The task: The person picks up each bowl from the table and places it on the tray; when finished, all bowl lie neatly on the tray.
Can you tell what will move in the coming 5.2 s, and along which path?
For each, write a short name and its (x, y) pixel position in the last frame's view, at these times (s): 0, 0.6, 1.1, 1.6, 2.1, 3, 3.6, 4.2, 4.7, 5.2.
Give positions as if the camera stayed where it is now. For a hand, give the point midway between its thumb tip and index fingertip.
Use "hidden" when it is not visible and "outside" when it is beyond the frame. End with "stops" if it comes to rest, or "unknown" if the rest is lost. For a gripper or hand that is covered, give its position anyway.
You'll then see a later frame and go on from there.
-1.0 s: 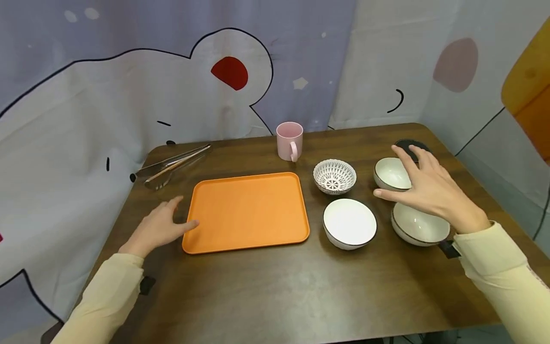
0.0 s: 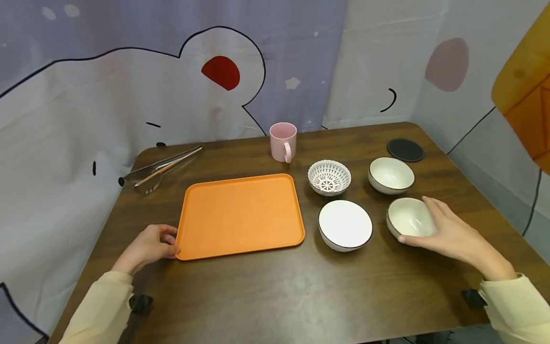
cream ceramic bowl with dark rim: (412, 222) (411, 221) (410, 220) (406, 207) (397, 196) (374, 185) (356, 173) (338, 166) (323, 165) (302, 164)
right hand: (407, 214) (405, 219) (403, 218) (401, 208) (393, 195) (368, 184) (352, 175) (335, 169) (320, 167) (301, 166)

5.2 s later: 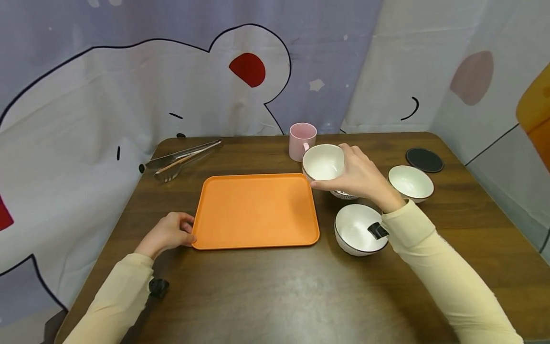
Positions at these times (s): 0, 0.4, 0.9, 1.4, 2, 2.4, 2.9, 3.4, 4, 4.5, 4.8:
cream ceramic bowl with dark rim: (324, 164) (306, 164) (287, 165) (274, 166) (256, 174) (249, 179) (237, 178) (227, 180) stops
right hand: (322, 166) (303, 168) (287, 166) (274, 169) (258, 177) (250, 181) (238, 179) (228, 178) (224, 176) (229, 164) (238, 168)

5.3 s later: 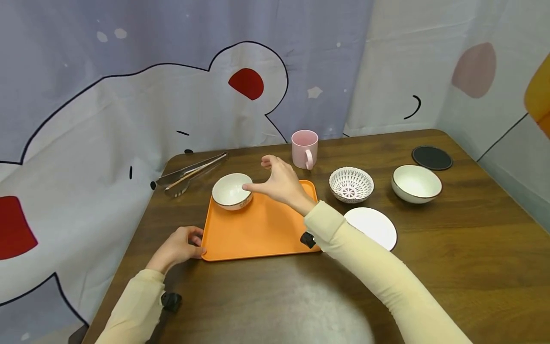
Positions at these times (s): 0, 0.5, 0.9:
right hand: (251, 173) (265, 171) (281, 166)

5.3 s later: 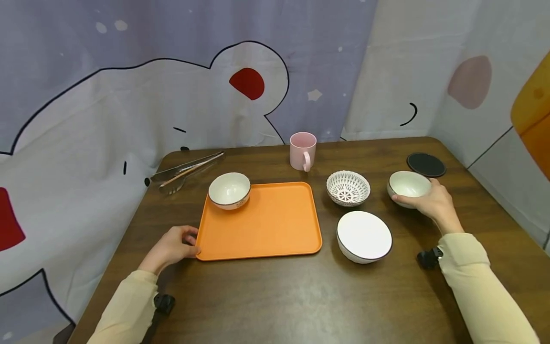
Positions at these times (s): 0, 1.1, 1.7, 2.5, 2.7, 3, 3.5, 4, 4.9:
cream ceramic bowl with dark rim: (410, 188) (404, 172) (393, 170) (366, 171) (360, 171) (352, 172) (340, 176) (327, 176) (307, 177)
right hand: (407, 187) (402, 171) (389, 169) (362, 171) (355, 171) (349, 172) (339, 175) (325, 177) (305, 178)

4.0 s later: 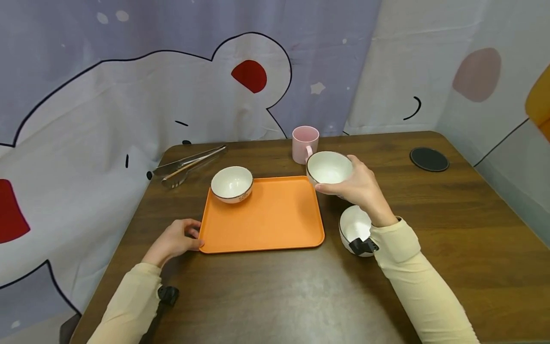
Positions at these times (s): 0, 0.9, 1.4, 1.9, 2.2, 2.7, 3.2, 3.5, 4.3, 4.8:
cream ceramic bowl with dark rim: (330, 170) (310, 171) (303, 173) (295, 173) (291, 175) (289, 178) (290, 181) stops
right hand: (327, 171) (308, 172) (302, 173) (295, 171) (292, 168) (290, 172) (289, 179) (289, 179) (298, 180) (304, 181)

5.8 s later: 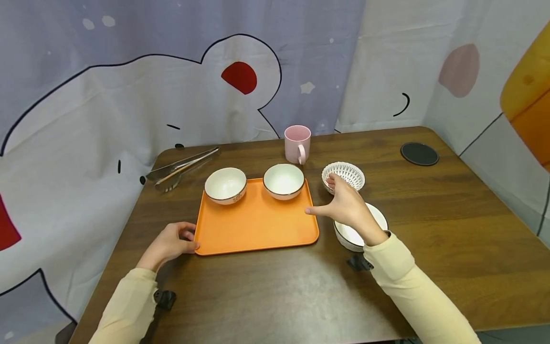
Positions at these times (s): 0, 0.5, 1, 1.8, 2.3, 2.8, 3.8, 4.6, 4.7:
white bowl with black rim: (360, 227) (360, 227) (360, 227) (358, 226) (358, 225) (358, 223) (353, 216) (341, 214) (339, 214)
right hand: (314, 192) (327, 197) (340, 206) (356, 220) (358, 224) (356, 223) (352, 217) (340, 216) (338, 215)

